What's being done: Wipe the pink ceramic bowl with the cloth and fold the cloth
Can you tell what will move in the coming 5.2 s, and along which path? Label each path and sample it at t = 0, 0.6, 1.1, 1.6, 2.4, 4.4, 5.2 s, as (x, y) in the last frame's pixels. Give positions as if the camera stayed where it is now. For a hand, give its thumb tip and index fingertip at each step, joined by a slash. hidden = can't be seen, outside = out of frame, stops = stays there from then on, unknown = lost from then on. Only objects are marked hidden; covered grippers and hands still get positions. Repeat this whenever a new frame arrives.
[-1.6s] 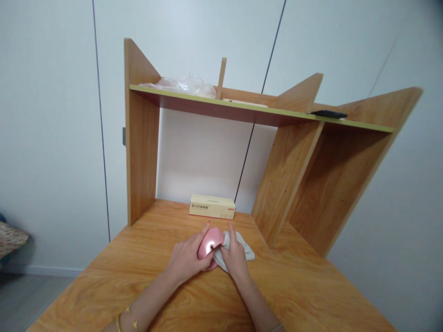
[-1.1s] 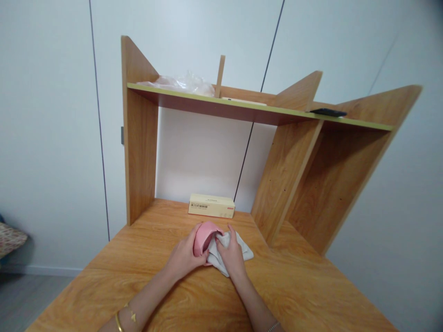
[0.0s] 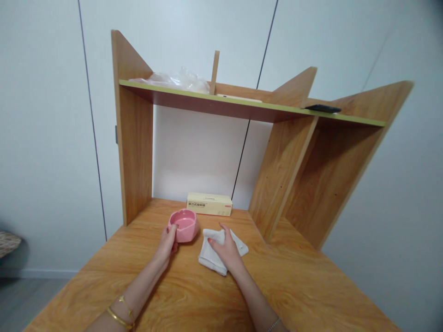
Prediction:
pink ceramic bowl: (183, 226) (193, 229) (235, 226) (246, 234) (240, 232) stops
light grey cloth: (219, 251) (203, 269) (203, 269) (203, 269) (209, 267) (251, 269) (251, 269)
left hand: (177, 225)/(178, 230) (187, 228)/(183, 221) (188, 223)/(192, 229) (190, 234)/(185, 249) (189, 235)/(185, 256) (192, 239)/(190, 252) (192, 239)/(190, 254)
right hand: (212, 240)/(220, 224) (203, 226)/(203, 221) (246, 226)/(242, 229) (257, 230)/(257, 232) (242, 246)/(245, 253) (266, 255)/(268, 257) (258, 229)/(257, 228)

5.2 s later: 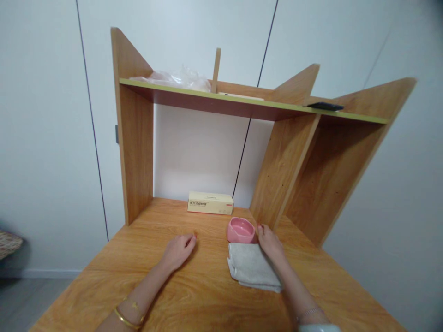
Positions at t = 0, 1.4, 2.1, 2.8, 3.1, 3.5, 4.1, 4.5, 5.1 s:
left hand: (195, 238)/(193, 253) (206, 250)/(209, 244) (206, 250)/(210, 246) stops
right hand: (260, 227)/(259, 227) (198, 267)/(194, 247) (203, 266)/(193, 248) stops

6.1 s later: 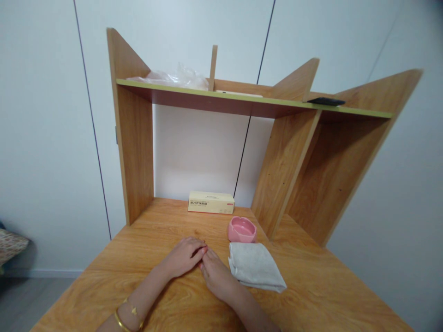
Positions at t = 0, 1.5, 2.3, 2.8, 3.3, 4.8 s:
pink ceramic bowl: (242, 231) hidden (214, 225) (173, 226) stops
left hand: (206, 250)/(209, 249) (209, 260)/(207, 270) (232, 311)/(229, 319) unknown

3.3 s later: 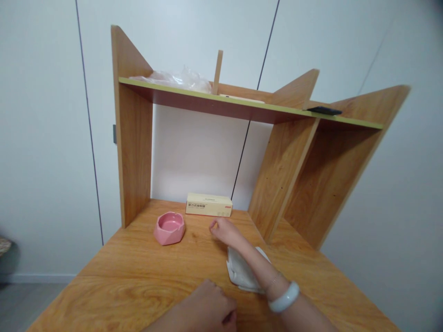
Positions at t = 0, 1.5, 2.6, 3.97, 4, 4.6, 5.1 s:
left hand: (230, 314)/(227, 321) (229, 316)/(227, 317) (226, 281)/(214, 257) unknown
right hand: (214, 231)/(210, 230) (203, 238)/(201, 239) (214, 251)/(210, 239) stops

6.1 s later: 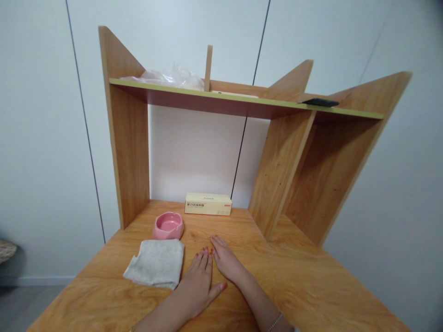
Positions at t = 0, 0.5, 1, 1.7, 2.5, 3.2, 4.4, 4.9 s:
right hand: (214, 251)/(210, 239) (214, 251)/(210, 240) (214, 251)/(209, 239) (214, 252)/(209, 240) (214, 251)/(210, 240) (214, 252)/(209, 239) (215, 248)/(208, 239) (166, 289)/(164, 272)

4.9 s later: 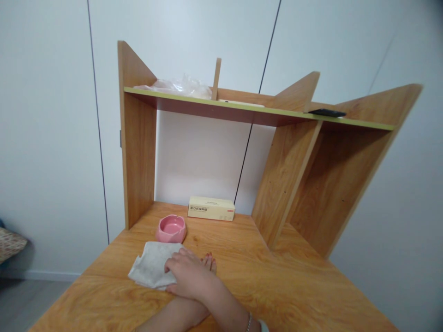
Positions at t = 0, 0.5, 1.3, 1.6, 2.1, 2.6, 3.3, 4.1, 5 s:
pink ceramic bowl: (172, 231) (172, 231) (172, 230) (177, 226) (197, 242) (202, 244) (208, 247) stops
light grey cloth: (158, 266) (225, 252) (228, 254) (240, 242) (227, 211) (230, 249) (236, 248) (234, 242) (226, 252)
right hand: (167, 291)/(166, 274) (240, 260)/(231, 257) (232, 253)/(229, 250) (256, 222)/(251, 220) (235, 219)/(229, 215) (213, 237)/(214, 240) (220, 239)/(227, 227) (221, 238)/(230, 217) (219, 242)/(227, 226)

